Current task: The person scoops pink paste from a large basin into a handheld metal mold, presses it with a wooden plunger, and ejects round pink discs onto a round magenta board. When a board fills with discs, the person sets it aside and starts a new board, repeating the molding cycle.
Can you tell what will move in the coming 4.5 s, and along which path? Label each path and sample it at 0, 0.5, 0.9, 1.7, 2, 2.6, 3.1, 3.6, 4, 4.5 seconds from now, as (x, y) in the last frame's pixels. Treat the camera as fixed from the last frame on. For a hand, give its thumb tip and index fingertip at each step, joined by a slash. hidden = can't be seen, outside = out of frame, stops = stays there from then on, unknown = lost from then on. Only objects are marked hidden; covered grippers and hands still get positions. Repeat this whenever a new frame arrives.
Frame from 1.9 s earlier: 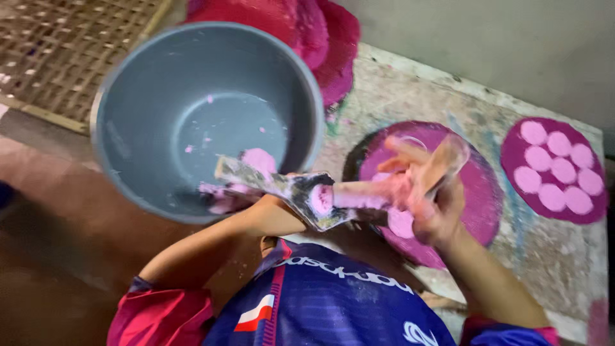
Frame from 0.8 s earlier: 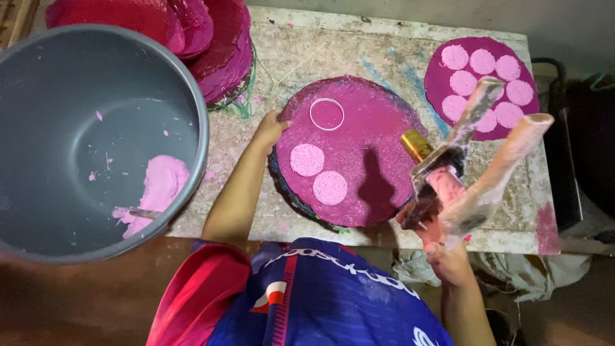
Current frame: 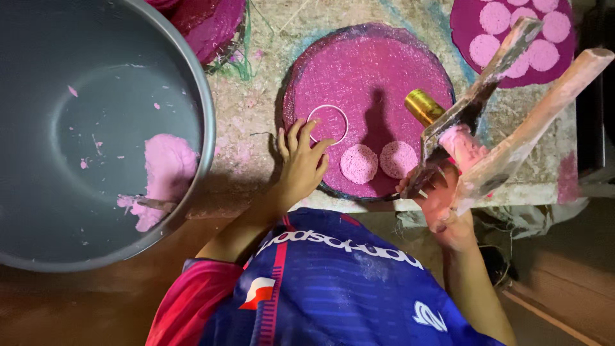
metal mold with brass barrel: (448, 133) (357, 154) (354, 145) (340, 127) (320, 133) (339, 126) (360, 97) (433, 115) (433, 115) (349, 113)
wooden plunger: (497, 171) (410, 150) (393, 120) (363, 105) (342, 110) (356, 100) (405, 101) (470, 126) (472, 123) (373, 85)
white ring: (328, 125) (329, 135) (329, 135) (329, 135) (329, 135) (329, 135) (329, 135) (326, 96) (323, 94) (321, 94)
left hand: (326, 156)/(332, 141) (307, 91)/(337, 75) (292, 66)/(307, 60) (275, 50)/(291, 54) (255, 50)/(269, 58) (269, 48)/(282, 52) (326, 139)/(311, 96) (328, 127)/(310, 63) (316, 119)/(319, 116) (264, 15)/(301, 21)
right hand: (442, 213)/(430, 162) (430, 191)/(380, 191) (424, 136)/(402, 169) (383, 122)/(391, 140) (366, 127)/(371, 157) (378, 117)/(384, 139) (428, 137)/(385, 134) (483, 158)/(432, 130) (480, 161)/(431, 135) (397, 101)/(389, 137)

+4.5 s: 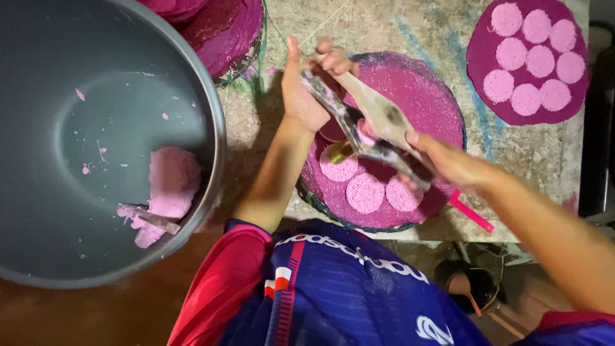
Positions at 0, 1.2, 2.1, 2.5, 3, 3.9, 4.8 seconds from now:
metal mold with brass barrel: (361, 142) (335, 121) (342, 93) (435, 125) (470, 157) (456, 156) (453, 155)
wooden plunger: (388, 118) (348, 100) (374, 95) (461, 132) (494, 165) (479, 160) (472, 162)
white ring: (335, 123) (335, 123) (335, 123) (337, 115) (330, 116) stops
left hand: (286, 40)/(323, 50) (261, 35)/(282, 57) (303, 47)/(322, 54) (347, 128)/(347, 115) (330, 113)/(326, 111) (337, 128)/(318, 77) (334, 118)/(342, 99)
right hand: (410, 134)/(398, 167) (368, 111)/(379, 130) (392, 120)/(384, 125) (468, 172)/(431, 149) (494, 198)/(459, 169) (481, 194)/(447, 171) (477, 194)/(442, 176)

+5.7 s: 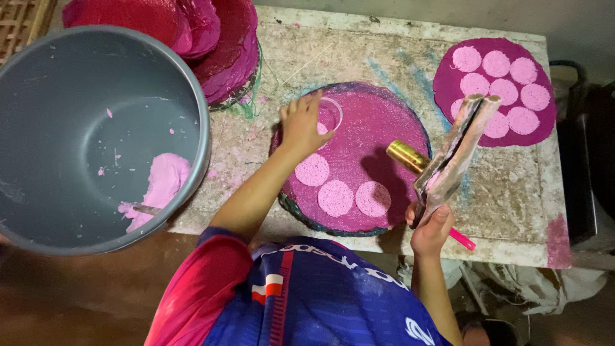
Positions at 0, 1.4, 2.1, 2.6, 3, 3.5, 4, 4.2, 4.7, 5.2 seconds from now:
metal mold with brass barrel: (429, 175) (144, 211) (46, 202) (61, 190) (52, 183) (112, 182) (82, 169) (47, 172) (50, 172) (19, 166)
wooden plunger: (447, 180) (206, 177) (19, 143) (30, 139) (25, 123) (122, 138) (74, 120) (36, 103) (45, 114) outside
white ring: (325, 114) hidden (338, 103) stops
narrow metal spatula: (146, 210) hidden (176, 166) (186, 189) (159, 175) (108, 177) (83, 162) (72, 147) (6, 164) (19, 153)
left hand: (333, 134)/(317, 89) (138, 231)/(160, 222) (65, 179)/(22, 165) (70, 174)/(35, 161) (64, 172)/(8, 147) (126, 178)/(104, 146) (90, 157)/(69, 136) (68, 165)/(41, 136) (76, 168)/(34, 129) (46, 158)/(14, 140)
right hand: (448, 212)/(422, 196) (225, 121)/(214, 132) (180, 170)/(182, 163) (204, 192)/(182, 185) (172, 168)/(170, 165) (136, 186)/(119, 177) (126, 175)/(107, 162) (143, 139)/(109, 122) (67, 155)/(29, 133) (93, 146)/(62, 131)

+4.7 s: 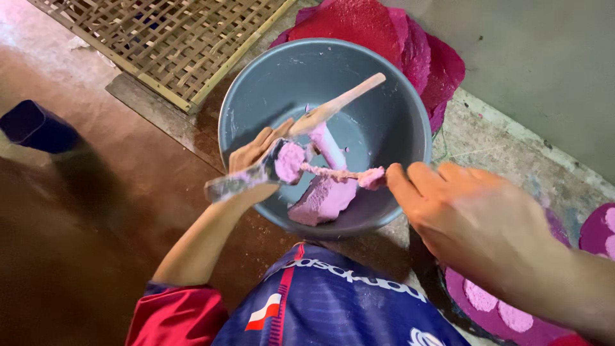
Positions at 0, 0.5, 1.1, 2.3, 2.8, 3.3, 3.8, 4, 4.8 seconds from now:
metal mold with brass barrel: (283, 161) (266, 146) (280, 139) (401, 270) (501, 287) (574, 324) (550, 296) (527, 287) (486, 255)
wooden plunger: (313, 119) (289, 97) (279, 73) (529, 342) (548, 322) outside (595, 340) (568, 330) (522, 254)
white ring: (504, 217) (504, 217) (504, 217) (504, 217) (504, 217) (504, 217) (504, 217) (455, 242) (471, 250)
round magenta board: (509, 274) (509, 274) (509, 274) (509, 274) (509, 274) (489, 265) (507, 272) stops
narrow metal spatula: (346, 175) (330, 160) (321, 146) (366, 217) stops
left hand: (304, 169)/(296, 125) (283, 148)/(281, 127) (287, 138)/(268, 109) (415, 293)/(416, 271) (499, 314)/(512, 299) (445, 197)/(450, 191) (428, 243)/(439, 226) (438, 254)/(442, 248) (464, 176)/(475, 184)
right hand: (410, 199)/(387, 165) (394, 187)/(378, 164) (340, 171)/(339, 153) (489, 341)/(529, 337) outside/(500, 326) outside outside/(530, 321) outside/(508, 327) (544, 285)/(518, 320)

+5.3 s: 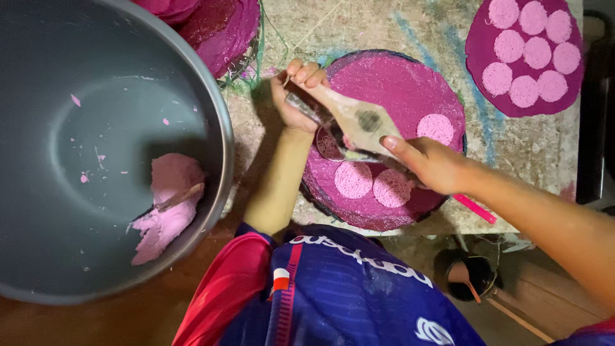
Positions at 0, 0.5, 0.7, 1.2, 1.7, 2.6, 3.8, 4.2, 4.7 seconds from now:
metal mold with brass barrel: (343, 142) (322, 135) (339, 138) (339, 124) (400, 116) (419, 164) (369, 143) (382, 137) (372, 136)
wooden plunger: (364, 121) (346, 114) (358, 116) (360, 104) (441, 122) (454, 165) (386, 123) (398, 118) (389, 121)
white ring: (334, 142) (334, 142) (334, 142) (334, 142) (333, 138) (381, 156) stops
left hand: (274, 72)/(290, 74) (262, 50)/(274, 60) (277, 59)/(291, 67) (275, 42)/(290, 48) (326, 164)/(328, 117) (385, 100)/(403, 90) (313, 55)/(332, 79) (321, 58)/(341, 78) (320, 58)/(348, 67)
right hand: (387, 139)/(395, 170) (368, 136)/(376, 163) (383, 133)/(389, 168) (382, 124)/(385, 139) (458, 166)/(411, 156) (471, 199)/(433, 204) (409, 145)/(412, 161) (423, 139)/(426, 152) (415, 146)/(416, 156)

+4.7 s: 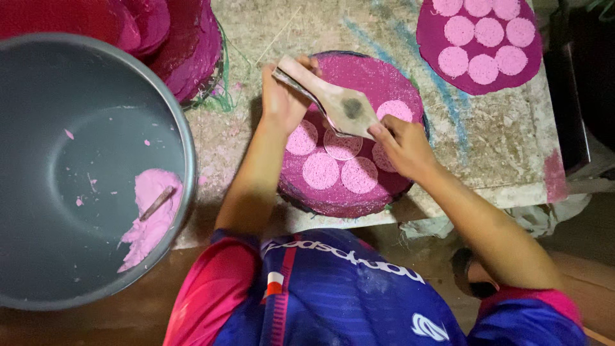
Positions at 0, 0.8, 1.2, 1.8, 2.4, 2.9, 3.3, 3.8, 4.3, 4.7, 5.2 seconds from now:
metal mold with brass barrel: (335, 125) (440, 129) (357, 205) (267, 238) (15, 249) (27, 256) (31, 250) (12, 222) (59, 204) (45, 205) (29, 207)
wooden plunger: (348, 109) (462, 133) (389, 228) (372, 254) outside outside outside outside (40, 152) (21, 149) (9, 144)
white ring: (342, 142) (345, 99) (337, 76) stops
narrow metal spatula: (157, 204) (157, 204) (157, 204) (157, 204) (98, 173) (129, 152) (155, 180) (81, 179) (50, 195) outside outside
left hand: (277, 63)/(302, 67) (345, 125)/(341, 66) (395, 254)/(410, 204) (274, 265)/(276, 255) (53, 232)/(39, 212) (45, 216)/outside (41, 225)/outside (22, 201)/outside (79, 195)/(60, 174) (56, 192)/outside (63, 198)/(22, 170)
right hand: (373, 126)/(382, 139) (468, 168)/(430, 166) (418, 247)/(437, 206) (398, 255)/(393, 222) (118, 181)/(91, 160) (141, 139)/(146, 139) (163, 182)/(160, 178) (106, 156)/(115, 155) (106, 184)/(91, 179) (44, 205)/(19, 197) (5, 197)/outside

